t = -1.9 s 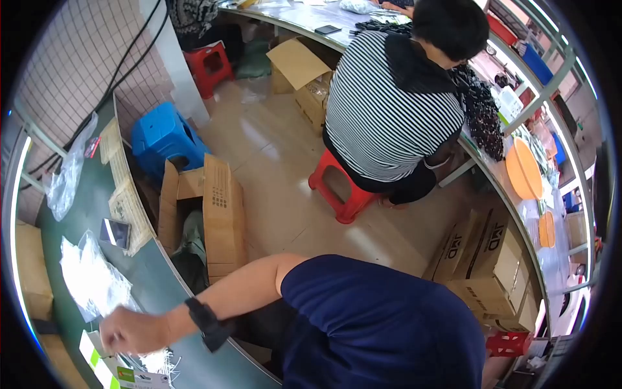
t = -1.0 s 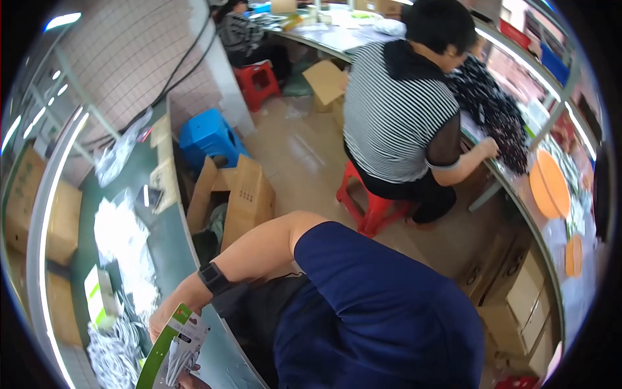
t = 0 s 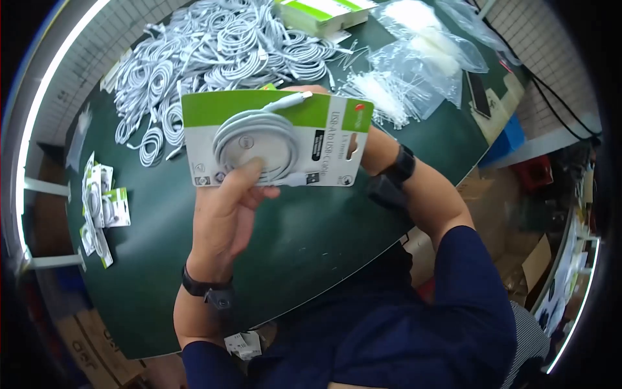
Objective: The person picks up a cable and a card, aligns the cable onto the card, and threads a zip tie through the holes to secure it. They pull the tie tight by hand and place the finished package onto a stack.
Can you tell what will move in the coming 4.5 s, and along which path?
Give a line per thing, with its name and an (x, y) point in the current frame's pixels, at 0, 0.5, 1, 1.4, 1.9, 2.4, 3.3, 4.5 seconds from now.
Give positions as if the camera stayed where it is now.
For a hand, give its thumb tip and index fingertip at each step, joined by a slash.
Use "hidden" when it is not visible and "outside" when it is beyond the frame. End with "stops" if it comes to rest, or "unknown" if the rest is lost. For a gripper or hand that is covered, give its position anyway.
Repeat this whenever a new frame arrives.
green and white packaging card: (276, 138) (273, 142) (291, 145) (296, 146) (281, 143) (293, 178) (236, 140) (274, 174)
coiled white USB cable: (257, 146) (269, 150) (287, 163) (293, 162) (291, 164) (290, 198) (237, 157) (276, 183)
white zip tie: hidden hidden hidden hidden hidden (280, 153) hidden (263, 165)
left hand: (252, 164)/(245, 132) (264, 171)/(259, 141) (291, 182)/(281, 146) (291, 179)/(280, 147) (283, 174)/(271, 142) (289, 183)/(279, 174) (241, 163)/(231, 139) (265, 189)/(257, 184)
right hand: (292, 145)/(280, 106) (293, 152)/(277, 126) (286, 140)/(272, 136) (303, 168)/(284, 115) (299, 161)/(281, 131) (274, 130)/(283, 132) (291, 108)/(281, 96) (295, 173)/(285, 160)

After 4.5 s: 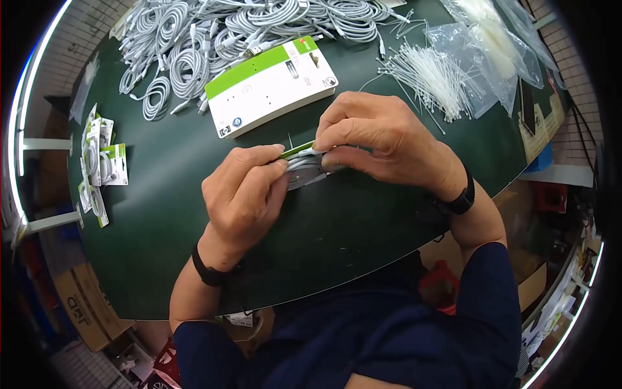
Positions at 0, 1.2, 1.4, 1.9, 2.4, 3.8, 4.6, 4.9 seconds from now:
green and white packaging card: (303, 156) (293, 158) (291, 160) (293, 156) (345, 158) (352, 162) (356, 171) (356, 170)
coiled white USB cable: (304, 167) (293, 169) (292, 172) (291, 171) (329, 174) (338, 175) (344, 182) (345, 182)
white zip tie: (291, 141) (290, 140) (288, 141) (292, 139) (328, 141) (338, 143) (344, 150) (345, 150)
white zip tie: (369, 82) (369, 82) (369, 82) (369, 82) (362, 100) (357, 85) (360, 112) (350, 99)
left hand: (287, 170)/(280, 166) (268, 177)/(271, 167) (264, 179)/(267, 169) (263, 178)/(265, 170) (297, 177)/(301, 172) (311, 185)/(318, 172) (317, 192)/(324, 178) (317, 188)/(324, 175)
right hand: (330, 158)/(322, 141) (318, 165)/(317, 152) (317, 164)/(316, 153) (311, 163)/(311, 152) (374, 87)/(374, 79) (355, 87)/(340, 83) (348, 95)/(347, 96) (346, 80)/(341, 86)

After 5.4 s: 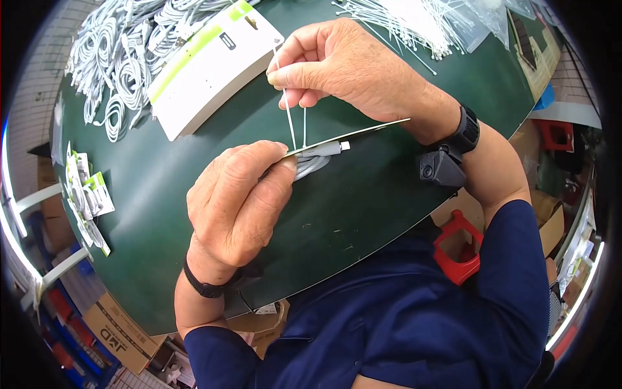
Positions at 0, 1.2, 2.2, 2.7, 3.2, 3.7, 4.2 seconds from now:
green and white packaging card: (326, 142) (316, 152) (288, 148) (294, 157) stops
coiled white USB cable: (311, 162) (312, 169) (283, 162) (288, 163) stops
white zip tie: (304, 127) (300, 150) hidden hidden hidden hidden hidden
white zip tie: (285, 95) (313, 179) (255, 104) (263, 109) (248, 121) (243, 114) (222, 103)
left hand: (282, 174)/(282, 162) (278, 177)/(282, 170) (256, 154)/(260, 136) (261, 152)/(264, 137) (262, 152)/(267, 140) (268, 151)/(273, 139) (265, 150)/(268, 140)
right hand: (272, 76)/(275, 81) (286, 140)/(276, 140) (284, 128)/(270, 102) (272, 116)/(266, 107) (254, 113)/(246, 112) (249, 110)/(243, 108) (242, 114)/(227, 103)

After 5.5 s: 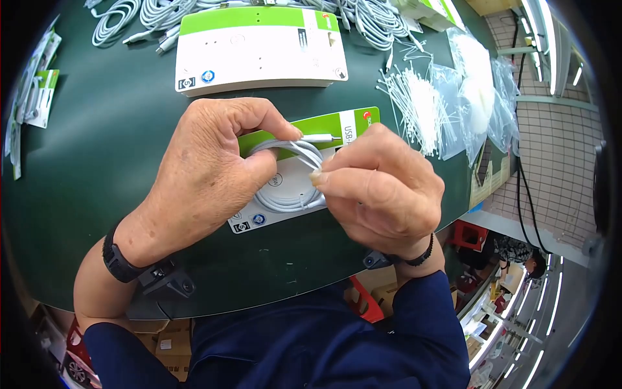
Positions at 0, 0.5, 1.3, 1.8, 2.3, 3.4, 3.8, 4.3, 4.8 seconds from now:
green and white packaging card: (303, 172) (300, 173) (289, 180) (302, 180) (327, 187) (323, 197) (323, 195) (289, 167) (300, 173)
coiled white USB cable: (287, 176) (284, 175) (282, 179) (283, 184) (293, 201) (310, 204) (314, 207) (279, 185) (281, 191)
white zip tie: (302, 202) (300, 202) (298, 208) (297, 211) (311, 236) (316, 161) (316, 164) (308, 139) hidden
white zip tie: (307, 156) (304, 155) (295, 159) (287, 160) (285, 171) (298, 148) (296, 156) (285, 154) (287, 165)
left hand: (269, 154)/(289, 142) (266, 153)/(286, 141) (267, 157)/(284, 147) (261, 161)/(288, 149) (249, 176)/(294, 157) (284, 210)/(319, 185) (285, 201)/(312, 185) (284, 174)/(293, 137) (286, 180)/(301, 144)
right hand: (323, 175)/(320, 178) (318, 178)/(322, 185) (309, 182)/(305, 182) (379, 128)/(384, 125) (330, 168)/(305, 145) (313, 133)/(321, 132) (317, 147)/(319, 142) (333, 164)/(341, 159) (325, 169)/(325, 152)

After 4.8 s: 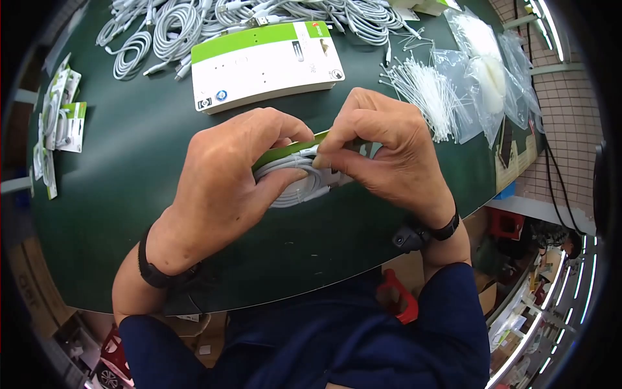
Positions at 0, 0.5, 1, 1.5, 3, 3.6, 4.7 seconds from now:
green and white packaging card: (306, 163) (307, 138) (325, 111) (317, 101) (293, 128) (305, 117) (321, 107)
coiled white USB cable: (292, 180) (302, 150) (309, 136) (295, 126) (303, 142) (315, 133) (334, 130)
white zip tie: (294, 158) (295, 133) (295, 107) (281, 98) hidden hidden hidden
left hand: (297, 171)/(301, 138) (289, 133)/(281, 110) (296, 128)/(281, 121) (287, 117)/(274, 114) (282, 124)/(269, 106) (282, 117)/(234, 37) (310, 140)/(305, 90)
right hand: (330, 159)/(324, 143) (334, 134)/(340, 91) (339, 120)/(342, 95) (324, 135)/(318, 119) (322, 145)/(327, 75) (332, 133)/(340, 70) (396, 89)/(400, 85)

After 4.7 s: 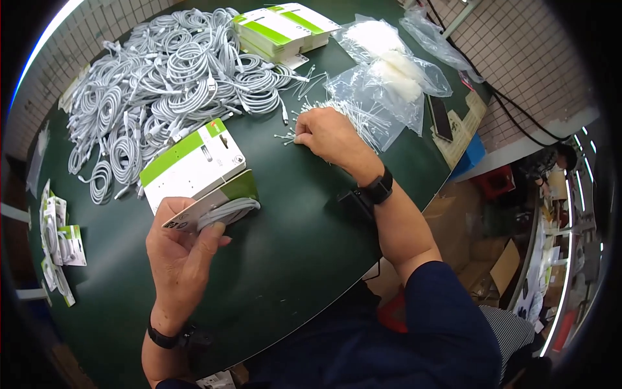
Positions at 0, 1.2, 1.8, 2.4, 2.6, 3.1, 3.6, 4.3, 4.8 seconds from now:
green and white packaging card: (214, 201) (173, 195) (180, 194) (182, 196) (183, 196) (211, 228) (245, 246) (215, 236) (208, 226)
coiled white USB cable: (228, 212) hidden hidden hidden hidden hidden (254, 265) (224, 239) (215, 231)
white zip tie: hidden hidden (189, 149) (191, 149) (194, 149) (210, 168) (228, 227) hidden hidden
white zip tie: (290, 141) (277, 162) (238, 226) (230, 231) (226, 231) (248, 236) (241, 233) (220, 227) (233, 248)
left hand: (214, 225)/(201, 194) (196, 217)/(172, 202) (203, 214)/(183, 208) (203, 216)/(184, 209) (204, 216)/(186, 211) (223, 249)/(215, 235) (237, 261)/(237, 248) (192, 213)/(200, 192) (199, 225)/(199, 196)
right hand: (298, 140)/(302, 134) (271, 143)/(273, 141) (261, 244)/(269, 229) (254, 247)/(259, 234) (248, 247)/(252, 235) (256, 239)/(258, 228) (238, 225)/(228, 204) (231, 225)/(218, 228) (231, 230)/(223, 234)

